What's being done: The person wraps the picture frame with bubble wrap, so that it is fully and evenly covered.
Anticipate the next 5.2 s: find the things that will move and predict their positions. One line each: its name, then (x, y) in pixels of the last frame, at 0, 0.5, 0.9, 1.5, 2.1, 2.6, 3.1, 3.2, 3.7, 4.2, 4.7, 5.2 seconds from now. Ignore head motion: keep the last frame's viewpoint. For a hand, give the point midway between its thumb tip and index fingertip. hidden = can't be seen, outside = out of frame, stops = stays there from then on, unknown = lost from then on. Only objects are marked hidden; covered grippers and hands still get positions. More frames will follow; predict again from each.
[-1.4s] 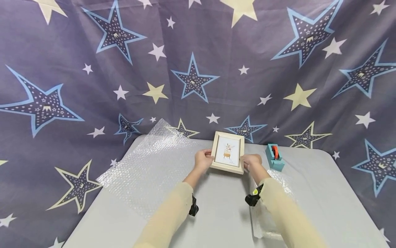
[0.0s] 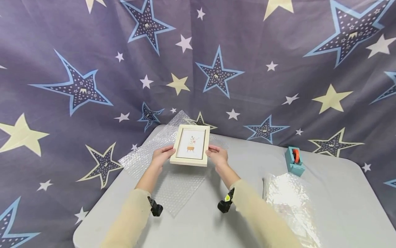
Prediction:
wooden picture frame with deer print: (191, 145) (182, 154) (178, 158) (178, 160) (179, 160) (188, 162) (194, 163) stops
clear bubble wrap sheet: (175, 157) (175, 157) (175, 157) (175, 157) (175, 157) (185, 159) (193, 160) stops
left hand: (171, 147) (163, 156) (159, 162) (159, 164) (160, 164) (168, 165) (175, 166) (174, 165) (174, 166) (173, 164) (176, 164) (177, 168)
right hand: (203, 149) (194, 158) (190, 161) (190, 162) (190, 163) (199, 166) (206, 168) (205, 168) (205, 169) (206, 167) (215, 179) (210, 198)

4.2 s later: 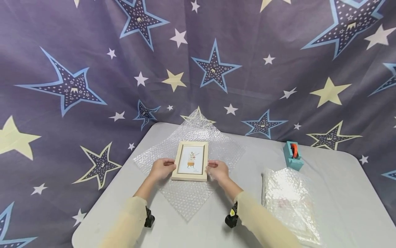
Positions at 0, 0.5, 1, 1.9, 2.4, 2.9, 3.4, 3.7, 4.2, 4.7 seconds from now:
right hand: (204, 165) (214, 176) (209, 195) (203, 190) (204, 186) (205, 181) (206, 176) (207, 176) (207, 175) (209, 170)

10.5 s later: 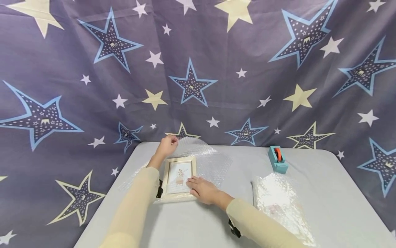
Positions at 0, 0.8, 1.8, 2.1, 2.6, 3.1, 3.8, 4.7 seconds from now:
left hand: (174, 142) (170, 173) (172, 181) stops

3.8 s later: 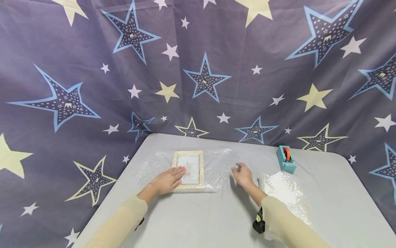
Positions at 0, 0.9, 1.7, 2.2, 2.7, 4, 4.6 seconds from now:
clear bubble wrap sheet: (188, 169) (186, 169) (182, 169) stops
right hand: (230, 166) (224, 164) (207, 154) (189, 165) (187, 172) (190, 169) (193, 174)

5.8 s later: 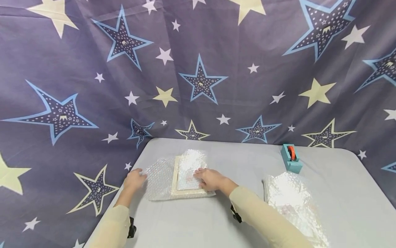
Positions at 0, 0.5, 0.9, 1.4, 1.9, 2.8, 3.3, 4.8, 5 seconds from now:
clear bubble wrap sheet: (181, 176) (180, 175) (181, 176) (184, 175) (189, 175) stops
left hand: (140, 172) (133, 181) (139, 172) (150, 165) (172, 156) (192, 167) (193, 174) (181, 175) (186, 174)

